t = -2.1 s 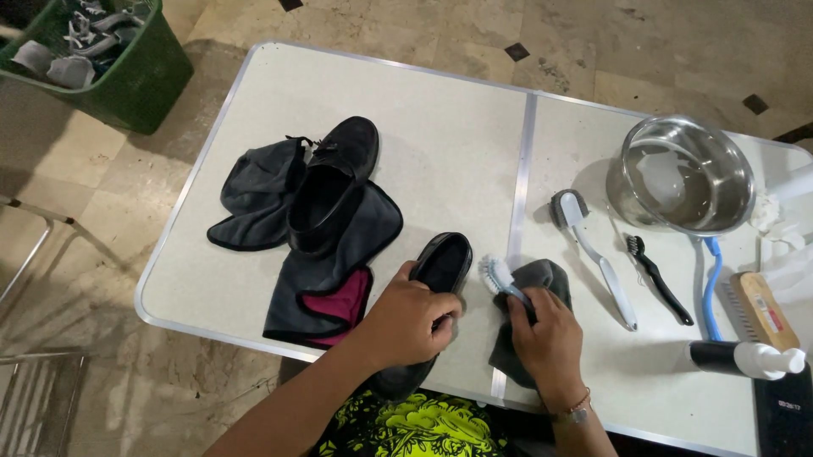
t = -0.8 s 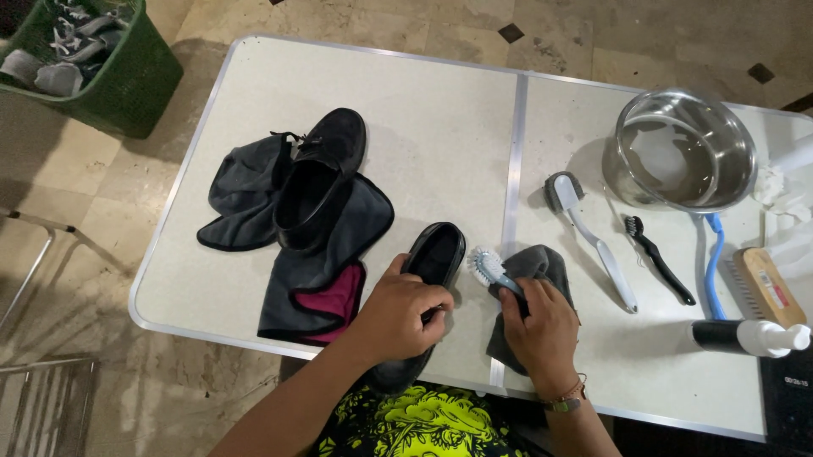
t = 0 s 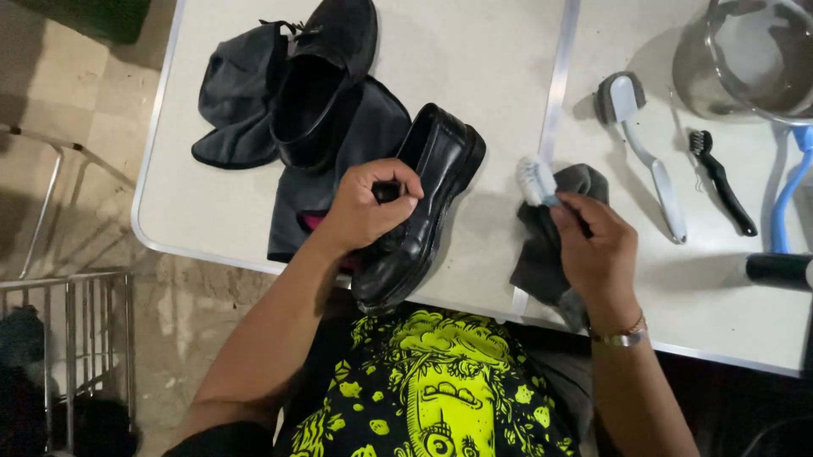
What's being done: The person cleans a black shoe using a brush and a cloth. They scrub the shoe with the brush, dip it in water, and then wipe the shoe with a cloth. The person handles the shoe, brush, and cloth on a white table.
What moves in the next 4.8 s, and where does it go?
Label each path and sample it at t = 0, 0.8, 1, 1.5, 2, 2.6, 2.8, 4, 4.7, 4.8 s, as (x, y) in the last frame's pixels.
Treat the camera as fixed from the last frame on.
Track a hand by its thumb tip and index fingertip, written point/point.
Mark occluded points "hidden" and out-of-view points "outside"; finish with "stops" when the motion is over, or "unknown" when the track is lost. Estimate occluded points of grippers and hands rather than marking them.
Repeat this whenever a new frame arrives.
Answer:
black leather loafer: (419, 213) (412, 215) (409, 217) (404, 214) (407, 210) (404, 213) (402, 215) (400, 212) (407, 207) (406, 205)
light blue brush with white bristles: (547, 198) (509, 150) (507, 154) (488, 182) (526, 128) (503, 132) (501, 143) (463, 208) (437, 247) (457, 225)
left hand: (416, 201)/(421, 193) (413, 197)/(416, 191) (411, 199)/(413, 196) (402, 195)/(399, 189) (402, 195)/(401, 188) (400, 195)/(400, 191) (401, 195)/(399, 188) stops
right hand: (557, 205)/(559, 195) (517, 148)/(512, 153) (511, 152)/(505, 155) (486, 183)/(480, 177) (528, 135)/(526, 120) (504, 137)/(498, 123) (503, 150)/(498, 139) (475, 208)/(466, 213) (458, 239)/(444, 250) (474, 223)/(461, 233)

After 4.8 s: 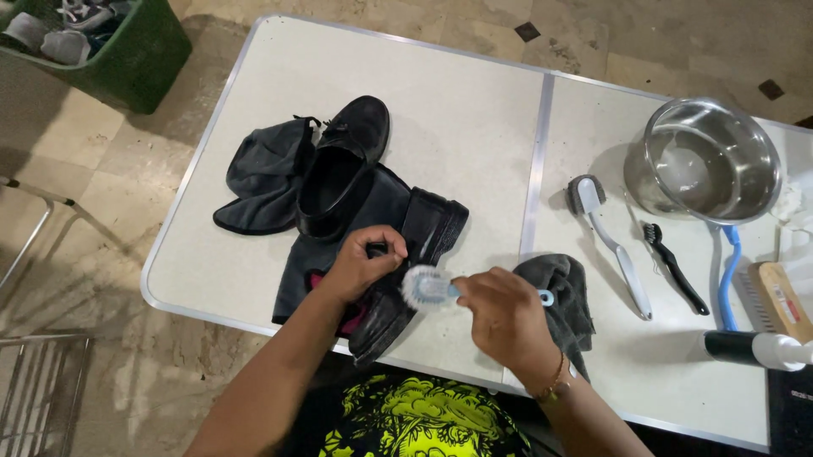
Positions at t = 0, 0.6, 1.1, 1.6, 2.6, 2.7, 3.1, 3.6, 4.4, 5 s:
black leather loafer: (406, 272) (411, 271) (408, 270) (407, 277) (409, 277) (409, 277) (410, 278) (425, 285) (449, 311) (439, 302)
light blue brush with white bristles: (455, 291) (441, 311) (454, 284) (550, 254) (553, 243) (549, 233) (560, 248) stops
gray wiping cloth: (554, 311) (554, 311) (554, 311) (554, 311) (554, 311) (554, 311) (525, 333) (522, 254) (485, 332) (547, 281)
left hand: (403, 256)/(401, 256) (404, 256)/(404, 256) (406, 257)/(407, 252) (401, 260)/(404, 254) (403, 257)/(405, 249) (404, 256)/(406, 248) (404, 258)/(408, 252) (420, 272)/(421, 267) (441, 304)/(445, 314) (430, 305)/(434, 312)
right hand: (469, 290)/(458, 298) (455, 308)/(447, 312) (464, 284)/(455, 288) (543, 262)/(552, 244) (552, 250)/(549, 233) (552, 241)/(549, 227) (500, 299)/(521, 270) (527, 235)/(532, 203) (482, 338)/(475, 314) (586, 242)/(570, 234)

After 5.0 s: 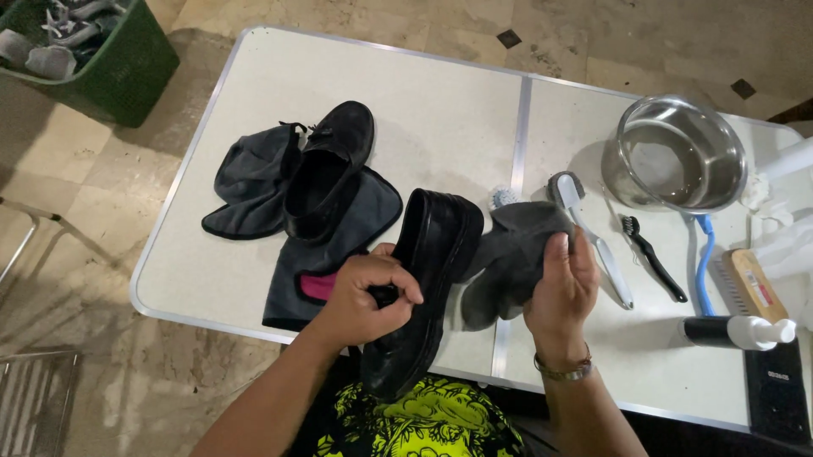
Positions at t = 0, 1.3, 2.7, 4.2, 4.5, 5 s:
black leather loafer: (423, 294) (423, 320) (415, 317) (454, 309) (461, 319) (460, 318)
gray wiping cloth: (512, 258) (464, 243) (471, 260) (484, 293) (485, 317) (499, 312)
left hand: (415, 298)/(418, 304) (426, 318)/(426, 322) (418, 338)/(432, 339) (463, 335)/(447, 334) (453, 340)/(443, 340) (461, 353)/(429, 340)
right hand: (563, 233)/(548, 226) (509, 223)/(495, 230) (515, 250)/(487, 252) (507, 249)/(499, 245) (497, 254)/(487, 238) (528, 272)/(517, 279)

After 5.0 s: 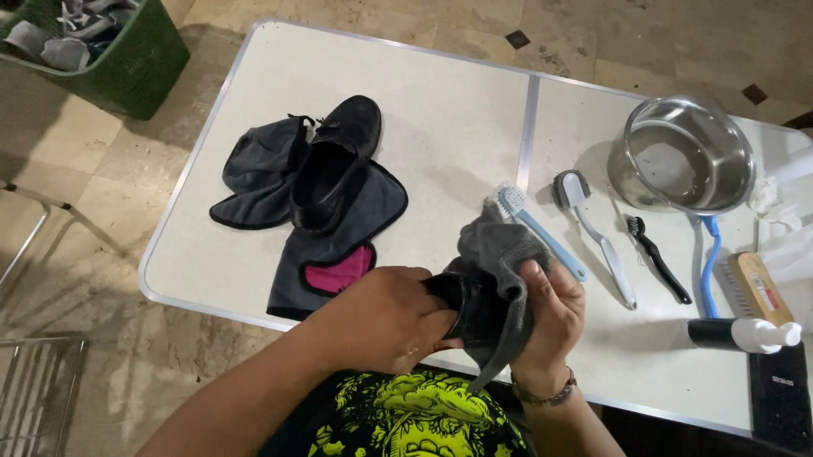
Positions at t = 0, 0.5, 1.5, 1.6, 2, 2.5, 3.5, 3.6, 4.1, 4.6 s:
black leather loafer: (462, 308) (465, 280) (415, 245) (413, 249) (412, 232) (411, 218) (420, 217) (420, 221) (449, 255) (512, 272)
gray wiping cloth: (502, 273) (502, 253) (437, 245) (430, 263) (413, 330) (432, 325) (444, 322) (440, 324) (471, 337) (542, 343)
left hand: (463, 343)/(431, 330) (471, 313)/(453, 299) (428, 200)/(436, 202) (422, 200)/(425, 209) (411, 182)/(416, 182) (396, 198)/(399, 192) (429, 210)/(410, 244) (421, 205)/(409, 235) (419, 203)/(418, 218) (478, 336)/(477, 294)
right hand: (531, 265)/(521, 273) (523, 265)/(520, 253) (452, 317)/(437, 270) (453, 327)/(429, 296) (410, 428)/(394, 367) (457, 275)/(445, 232) (476, 310)/(476, 259) (458, 323)/(459, 274) (489, 333)/(488, 310) (600, 306)/(588, 283)

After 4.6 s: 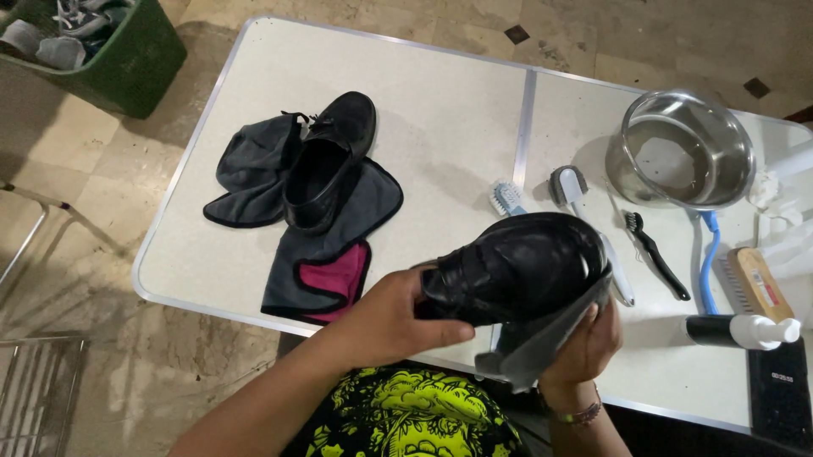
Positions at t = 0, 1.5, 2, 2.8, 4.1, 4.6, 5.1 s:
black leather loafer: (508, 269) (425, 259) (424, 270) (418, 260) (421, 286) stops
gray wiping cloth: (540, 340) (503, 298) (474, 282) (427, 323) (505, 312) (492, 343) (487, 331)
left hand: (473, 334)/(472, 291) (436, 284)/(437, 264) (439, 276)/(447, 265) (433, 267)/(416, 285) (427, 319)/(412, 315) (429, 323)/(414, 326) (424, 326)/(401, 327)
right hand: (597, 303)/(586, 279) (528, 267)/(539, 265) (465, 235)/(458, 211) (431, 344)/(423, 320) (490, 239)/(487, 226) (481, 282)/(475, 288) (483, 260)/(476, 248)

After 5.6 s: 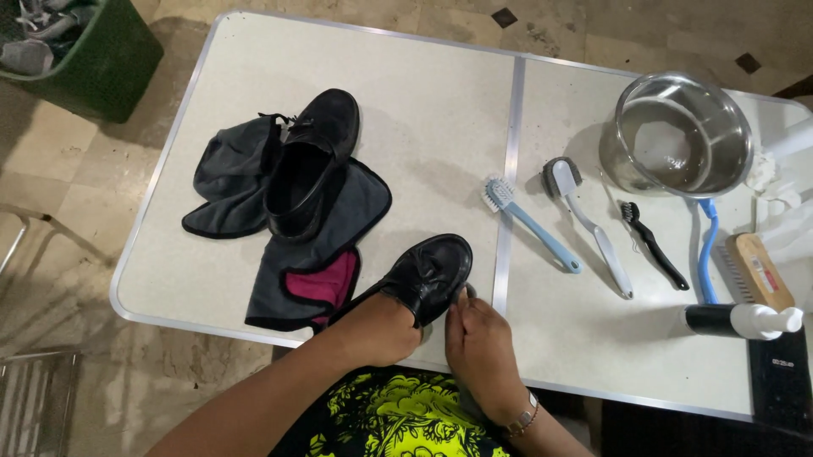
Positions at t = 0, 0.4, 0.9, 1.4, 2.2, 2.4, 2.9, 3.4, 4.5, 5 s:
black leather loafer: (417, 286) (417, 285) (435, 298) (465, 311) (445, 309) (423, 294) (423, 265) (432, 261) (406, 282) (412, 281)
gray wiping cloth: (467, 381) (430, 334) (536, 369) (553, 353) (516, 345) (516, 337) (506, 334) (493, 299) (469, 319) (481, 357)
left hand: (418, 327)/(402, 329) (422, 325)/(399, 334) (416, 335)/(407, 334) (425, 305)/(468, 303) (459, 302)/(444, 305) (431, 287)/(438, 284) (436, 270)/(436, 264) (427, 271)/(453, 240) (414, 256)/(429, 227) (429, 269)/(444, 236)
right hand: (452, 306)/(451, 317) (420, 354)/(429, 375) (571, 352)/(561, 322) (587, 316)/(578, 308) (523, 304)/(522, 301) (527, 302)/(533, 305) (500, 294)/(509, 291) (484, 238)/(485, 225) (418, 333)/(421, 338) (387, 381)/(381, 373)

